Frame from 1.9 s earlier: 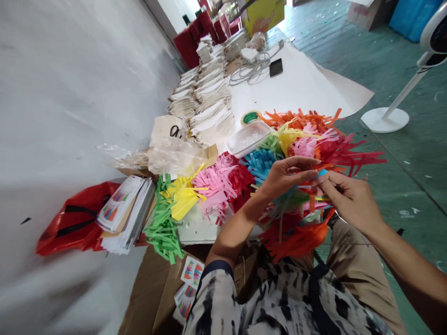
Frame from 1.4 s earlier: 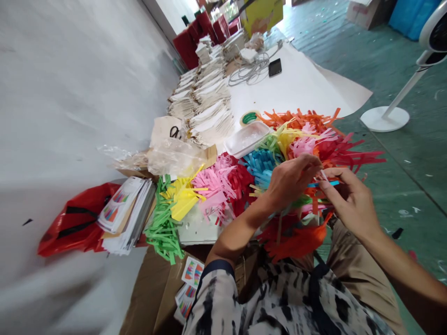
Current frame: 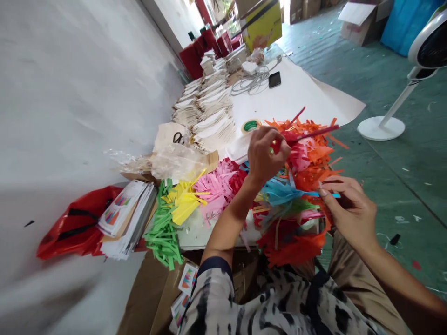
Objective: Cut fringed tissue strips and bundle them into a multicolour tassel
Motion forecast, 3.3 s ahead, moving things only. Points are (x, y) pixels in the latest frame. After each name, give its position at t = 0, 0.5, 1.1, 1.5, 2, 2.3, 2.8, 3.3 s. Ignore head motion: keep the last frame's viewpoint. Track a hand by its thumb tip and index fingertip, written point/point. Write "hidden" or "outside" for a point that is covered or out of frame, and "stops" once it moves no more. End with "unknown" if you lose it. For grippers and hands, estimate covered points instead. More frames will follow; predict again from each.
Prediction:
red tissue tassel: (285, 140) (296, 184) (299, 182) (295, 180) (292, 180) (289, 182) (293, 183) (299, 183)
left hand: (281, 141)/(284, 144) (294, 182)/(294, 184) (312, 187)/(315, 182) (309, 183)/(306, 180) (299, 177)/(298, 178) (300, 181)/(299, 180) (302, 184)/(300, 180) (310, 178)/(306, 179)
right hand: (322, 193)/(320, 190) (325, 182)/(326, 179) (317, 183)/(316, 179) (318, 186)/(319, 182) (311, 189)/(308, 184) (310, 188)/(307, 185) (309, 186)/(309, 189) (312, 189)/(311, 188)

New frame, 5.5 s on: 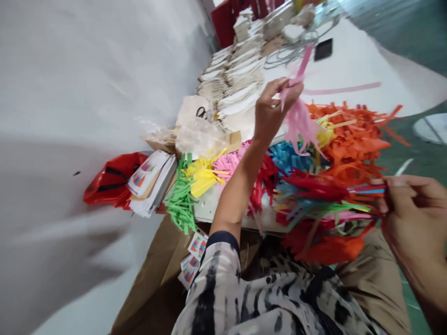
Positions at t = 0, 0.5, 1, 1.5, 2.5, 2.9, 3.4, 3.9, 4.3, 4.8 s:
multicolour tissue tassel bundle on white string: (328, 216) (332, 218) (340, 220) (341, 222) stops
red tissue tassel: (318, 186) (318, 183) (330, 182) hidden hidden hidden hidden hidden hidden hidden
pink tissue tassel: (298, 110) (345, 138) (356, 159) (353, 169) (357, 174) (352, 174) (347, 176) (346, 174) (347, 178) (341, 185)
left hand: (293, 85)/(299, 84) (360, 134)/(353, 134) (371, 154)/(356, 156) (345, 150)/(343, 152) (378, 176)/(369, 173) (366, 176)/(362, 173) (375, 170)/(354, 169) (376, 165)/(351, 162) (380, 169)/(359, 171) (378, 172)/(365, 169)
right hand: (390, 182)/(391, 184) (384, 172)/(382, 176) (389, 167)/(385, 166) (386, 170)/(382, 163) (380, 174)/(375, 168) (378, 174)/(374, 168) (375, 174)/(368, 171) (371, 175)/(364, 181) (372, 175)/(365, 182) (376, 178)/(369, 176)

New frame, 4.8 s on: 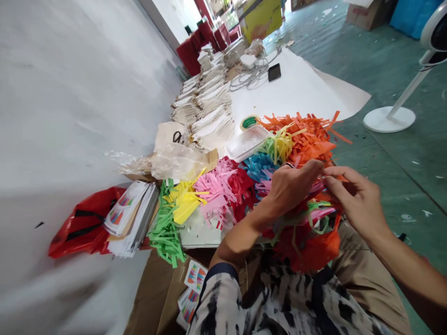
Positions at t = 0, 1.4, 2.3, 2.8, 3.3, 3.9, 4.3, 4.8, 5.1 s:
pink tissue tassel: (300, 190) (278, 191) (278, 191) hidden hidden hidden hidden hidden hidden
yellow tissue tassel: (282, 143) (284, 137) (276, 143) (305, 171) stops
left hand: (325, 174)/(319, 171) (285, 158)/(287, 161) (285, 139)/(291, 135) (327, 176)/(318, 176) (325, 180)/(313, 180) (325, 179)/(313, 178) (330, 182)/(314, 179) (322, 177)/(313, 176) (321, 175)/(313, 176)

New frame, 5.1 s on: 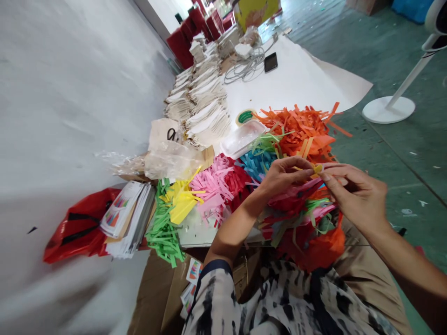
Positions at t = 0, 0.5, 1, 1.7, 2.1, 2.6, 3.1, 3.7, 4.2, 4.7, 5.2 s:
yellow tissue tassel: (305, 169) (304, 171) (300, 173) (301, 173) (286, 165) (281, 186) (280, 184) (299, 183) (303, 183) (300, 184) (298, 186)
light green tissue tassel: (267, 141) (267, 141) (267, 141) (267, 141) (267, 141) (271, 137) (272, 139) (294, 165) stops
left hand: (319, 172)/(311, 173) (317, 173)/(308, 173) (313, 166)/(304, 170) (323, 172)/(313, 171) (322, 174)/(318, 169) (277, 152)/(275, 157) (282, 142)/(281, 141) (322, 175)/(312, 170) (327, 179)/(312, 172) (324, 176)/(309, 170) (321, 178)/(308, 172)
right hand: (322, 177)/(320, 176) (322, 176)/(320, 177) (314, 181)/(313, 183) (317, 180)/(316, 182) (320, 178)/(319, 178) (323, 180)/(319, 178) (323, 179)/(319, 177) (324, 175)/(323, 177) (325, 175)/(323, 175) (324, 176)/(322, 175) (321, 177)/(318, 177)

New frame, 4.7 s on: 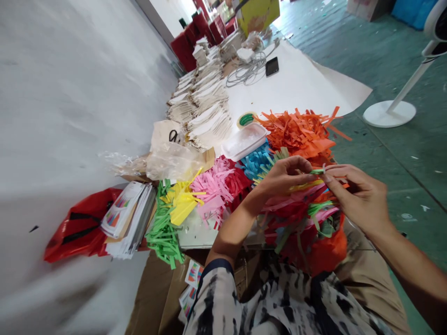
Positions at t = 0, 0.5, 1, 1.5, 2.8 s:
multicolour tissue tassel bundle on white string: (309, 223) (308, 224) (307, 224) (308, 225) (333, 236)
yellow tissue tassel: (300, 187) (298, 189) (292, 191) hidden hidden
left hand: (324, 180)/(309, 173) (321, 182)/(308, 175) (317, 170)/(304, 167) (319, 176)/(308, 176) (351, 212)/(325, 203)
right hand: (325, 179)/(322, 179) (321, 180)/(318, 180) (314, 182)/(313, 181) (316, 180)/(314, 182) (336, 170)/(337, 170)

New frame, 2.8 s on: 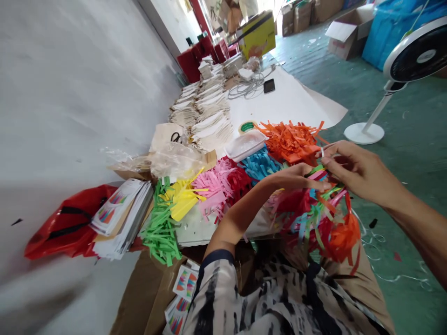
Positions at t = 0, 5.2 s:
multicolour tissue tassel bundle on white string: (321, 214) (292, 198)
left hand: (334, 192)/(315, 190) (313, 181)/(307, 174)
right hand: (322, 162)/(323, 163) (343, 204)/(335, 209)

